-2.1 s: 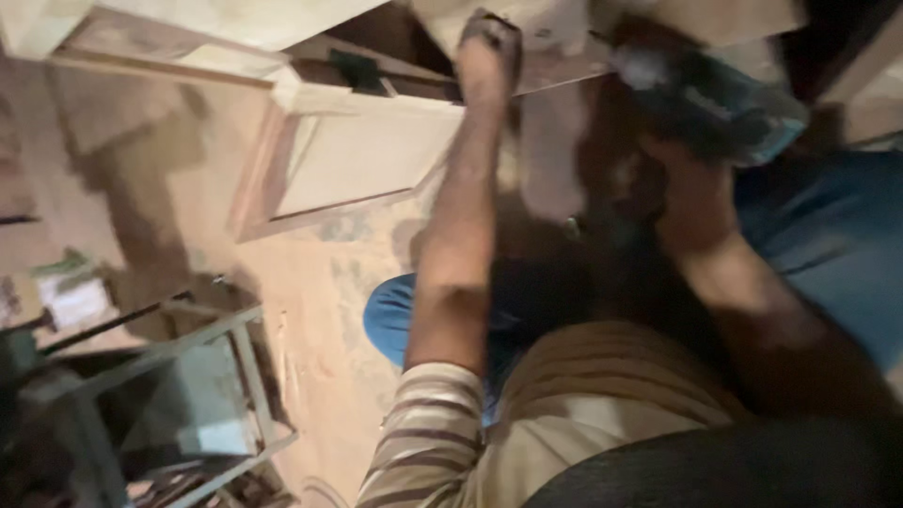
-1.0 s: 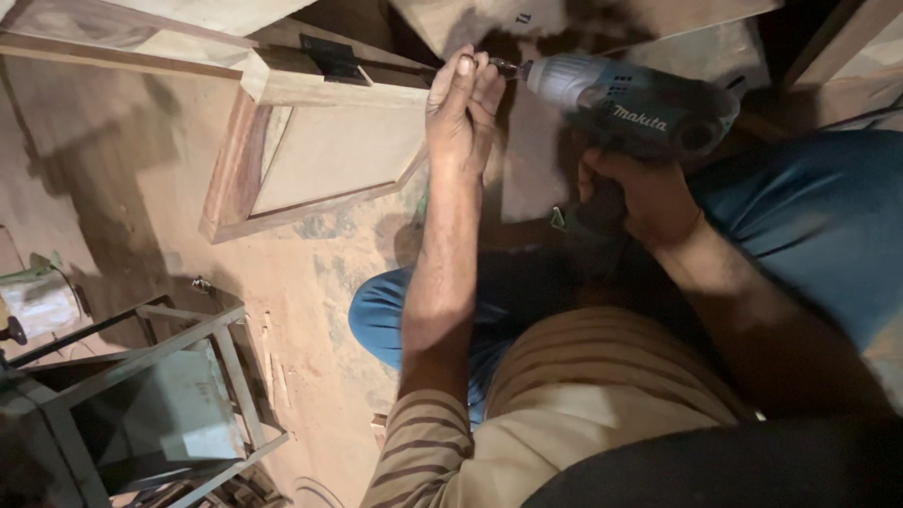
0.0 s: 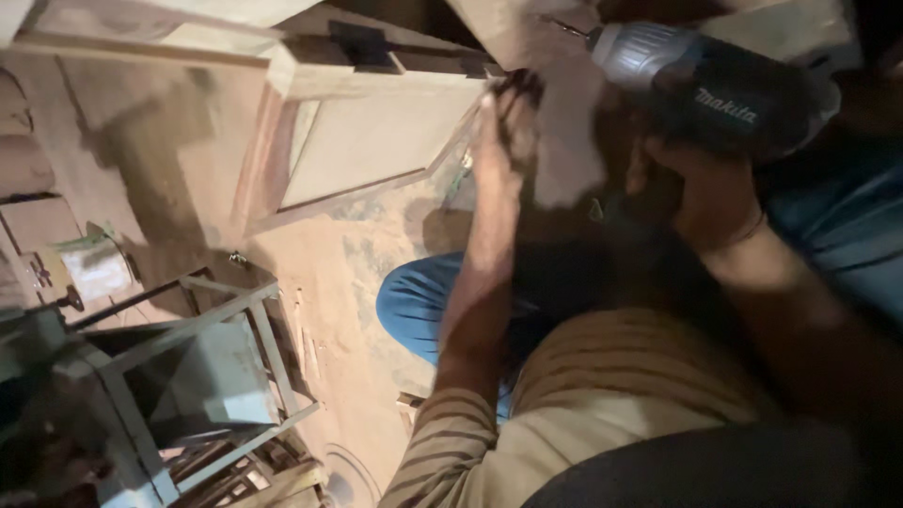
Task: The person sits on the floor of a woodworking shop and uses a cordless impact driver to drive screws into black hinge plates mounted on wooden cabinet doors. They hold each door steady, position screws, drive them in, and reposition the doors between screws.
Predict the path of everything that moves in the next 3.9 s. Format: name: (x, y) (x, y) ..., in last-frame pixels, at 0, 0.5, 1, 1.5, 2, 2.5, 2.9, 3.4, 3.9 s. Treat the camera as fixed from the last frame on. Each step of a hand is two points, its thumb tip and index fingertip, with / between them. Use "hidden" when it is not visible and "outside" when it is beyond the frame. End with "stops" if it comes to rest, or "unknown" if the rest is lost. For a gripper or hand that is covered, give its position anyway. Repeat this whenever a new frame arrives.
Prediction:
blue Makita impact driver: (720, 96) (700, 108) (692, 106) (600, 120) (596, 118) (592, 120) (599, 115) (594, 116) (581, 115)
wooden cabinet door with black hinges: (370, 138) (346, 146) (336, 147) (333, 151) (334, 150) (336, 150) stops
small dark screw: (547, 18) (528, 44) (531, 50) (482, 93) (477, 90) (477, 87) (483, 80) (484, 90) hidden
left hand: (481, 99)/(496, 82) (432, 131)/(446, 106) stops
right hand: (659, 146)/(642, 131) (643, 161)/(624, 160) (649, 175)/(624, 169) (571, 169)/(569, 185) (565, 158)/(563, 153) (562, 159)/(557, 153) (563, 157)/(560, 161) (567, 155)/(564, 151) (552, 158)/(552, 148)

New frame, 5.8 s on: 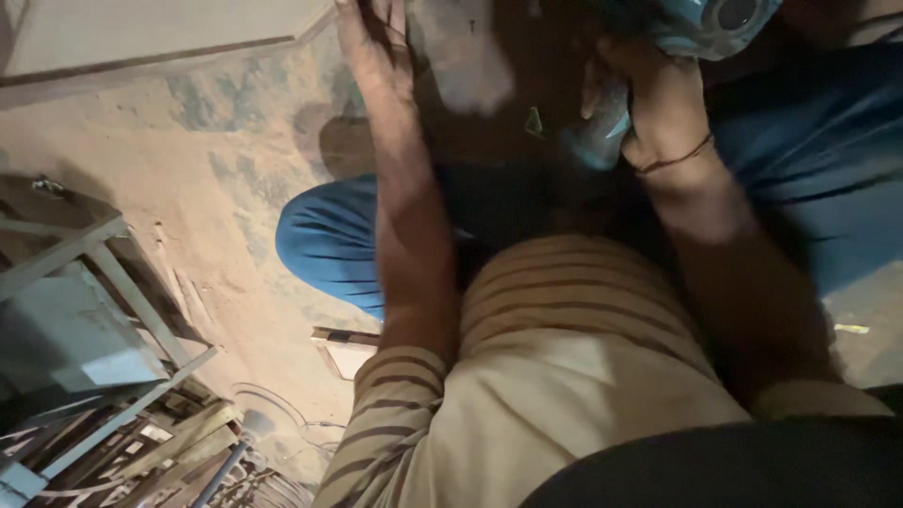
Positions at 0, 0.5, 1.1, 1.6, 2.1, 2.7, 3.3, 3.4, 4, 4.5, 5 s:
blue Makita impact driver: (677, 25) (657, 21) outside (620, 2) (593, 21) (581, 33) outside outside outside outside outside
wooden cabinet door with black hinges: hidden outside outside outside outside outside (180, 5) outside (164, 27) (158, 34) (157, 30)
right hand: (611, 45)/(599, 42) (618, 96)/(603, 48) (575, 53)/(569, 50) (570, 61)/(566, 62) (548, 88)/(545, 83) (546, 97)/(539, 96) (580, 56)/(566, 41) (562, 56)/(551, 46) (539, 35)/(533, 31) (538, 38)/(527, 32) (521, 29)/(516, 28)

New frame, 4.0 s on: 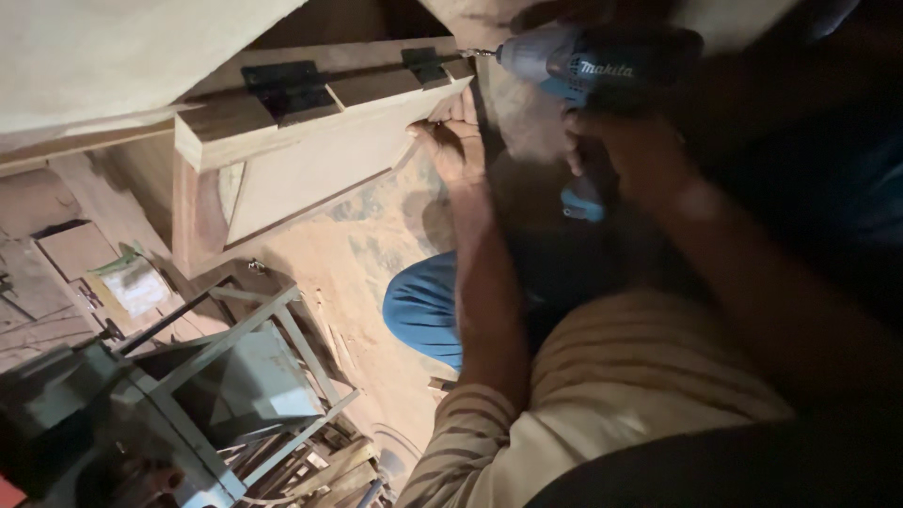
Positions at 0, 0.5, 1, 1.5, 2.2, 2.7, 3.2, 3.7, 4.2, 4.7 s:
blue Makita impact driver: (604, 65) (606, 73) (583, 69) (572, 59) (570, 50) (571, 53) (564, 15) (546, 30) (611, 86) (599, 116)
wooden cabinet door with black hinges: (313, 169) (311, 173) (309, 171) (313, 172) (311, 172) (313, 173) (317, 174) (315, 170) (330, 108) (376, 164)
small dark screw: (460, 52) (468, 56) (450, 59) (443, 60) (436, 53) (440, 58) hidden hidden hidden hidden
left hand: (406, 132)/(417, 87) (407, 141)/(419, 97) (409, 136)/(421, 93) (410, 136)/(423, 92) (411, 136)/(423, 92) (411, 134)/(427, 91) (414, 132)/(427, 87) (410, 129)/(423, 82) (348, 174)/(363, 162) (437, 190)/(429, 189)
right hand: (577, 125)/(574, 121) (575, 128)/(566, 124) (558, 125)/(556, 123) (544, 117)/(545, 110) (545, 113)/(541, 103) (551, 111)/(547, 106) (559, 74)/(551, 76) (538, 85)/(538, 70) (583, 106)/(571, 112) (578, 168)/(620, 138)

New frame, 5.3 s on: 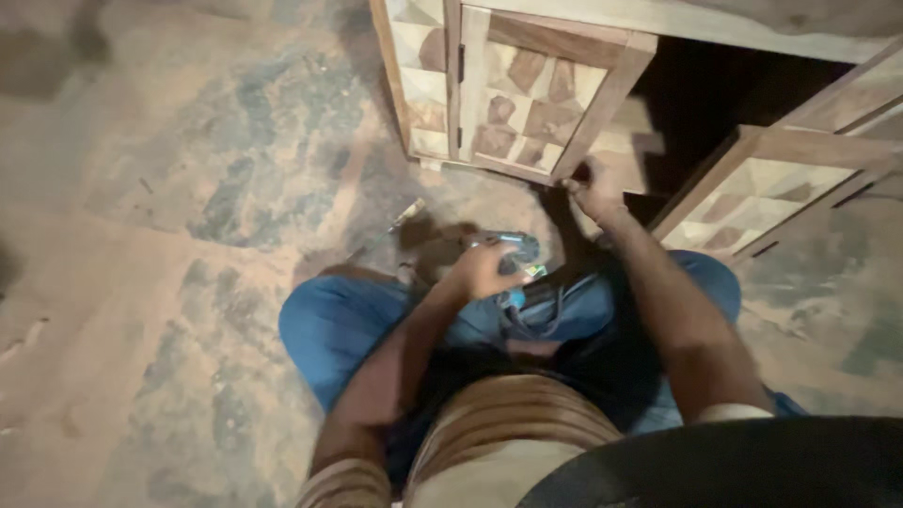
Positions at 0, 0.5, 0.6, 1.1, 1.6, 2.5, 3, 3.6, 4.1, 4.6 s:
wooden cabinet door with black hinges: (539, 102) (520, 102) (521, 103) (525, 102) (542, 97) (538, 129) (547, 144) (550, 137) (560, 96) (555, 95)
left hand: (528, 281)/(523, 246) (518, 282)/(510, 253) (519, 282)/(511, 252) (522, 288)/(512, 260) (527, 285)/(524, 254) (536, 292)/(526, 259) (516, 204)/(492, 190) (520, 158)/(460, 150) (515, 161)/(461, 149) (516, 165)/(459, 149)

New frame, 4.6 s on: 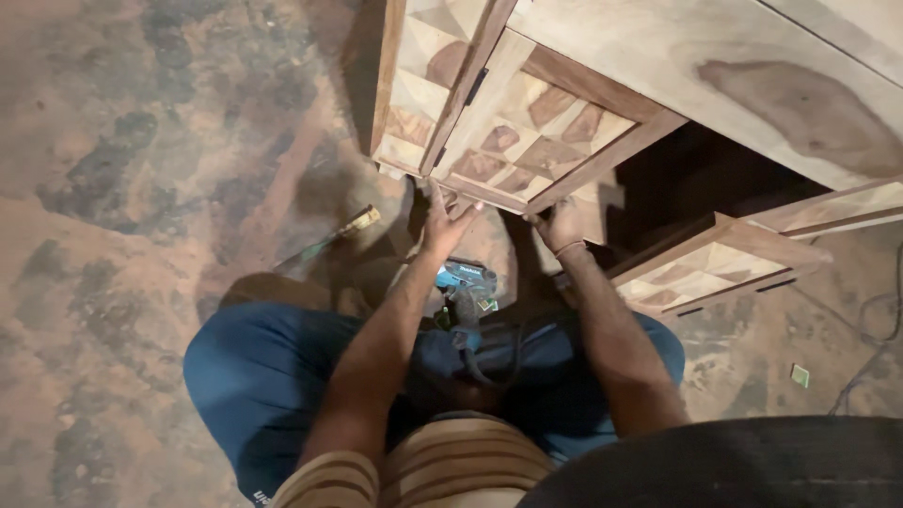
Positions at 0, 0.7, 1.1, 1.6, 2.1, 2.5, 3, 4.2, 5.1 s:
wooden cabinet door with black hinges: (539, 130) (538, 134) (536, 132) (503, 134) (511, 139) (513, 181) (512, 192) (522, 137) (503, 129)
left hand: (489, 195)/(427, 161) (489, 197)/(424, 162) (482, 180)/(430, 151) (477, 198)/(432, 165) (481, 194)/(433, 160) (493, 198)/(426, 158) (480, 192)/(427, 160) (534, 127)/(493, 40) (509, 136)/(477, 54)

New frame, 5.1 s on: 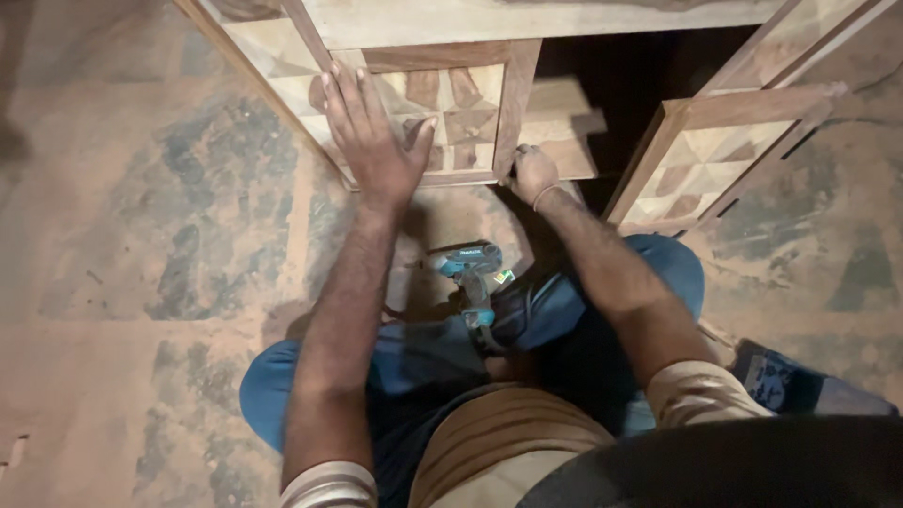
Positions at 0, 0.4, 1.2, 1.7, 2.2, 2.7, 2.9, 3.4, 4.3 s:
wooden cabinet door with black hinges: (435, 116) (435, 117) (448, 114) (462, 109) (363, 220) (377, 177) (444, 140) (474, 103) (479, 101)
left hand: (434, 122)/(360, 71) (433, 120)/(359, 71) (431, 120)/(399, 119) (426, 168)/(388, 135) (418, 249)/(365, 215) (398, 256)/(377, 232) (474, 268)/(455, 226) (465, 254)/(449, 233) (469, 254)/(455, 237)
right hand: (492, 179)/(506, 157) (493, 179)/(507, 157) (493, 179)/(503, 151) (493, 180)/(507, 153) (453, 302)/(449, 284) (450, 274)/(456, 236) (474, 223)/(486, 193) (493, 184)/(499, 157) (490, 180)/(499, 158)

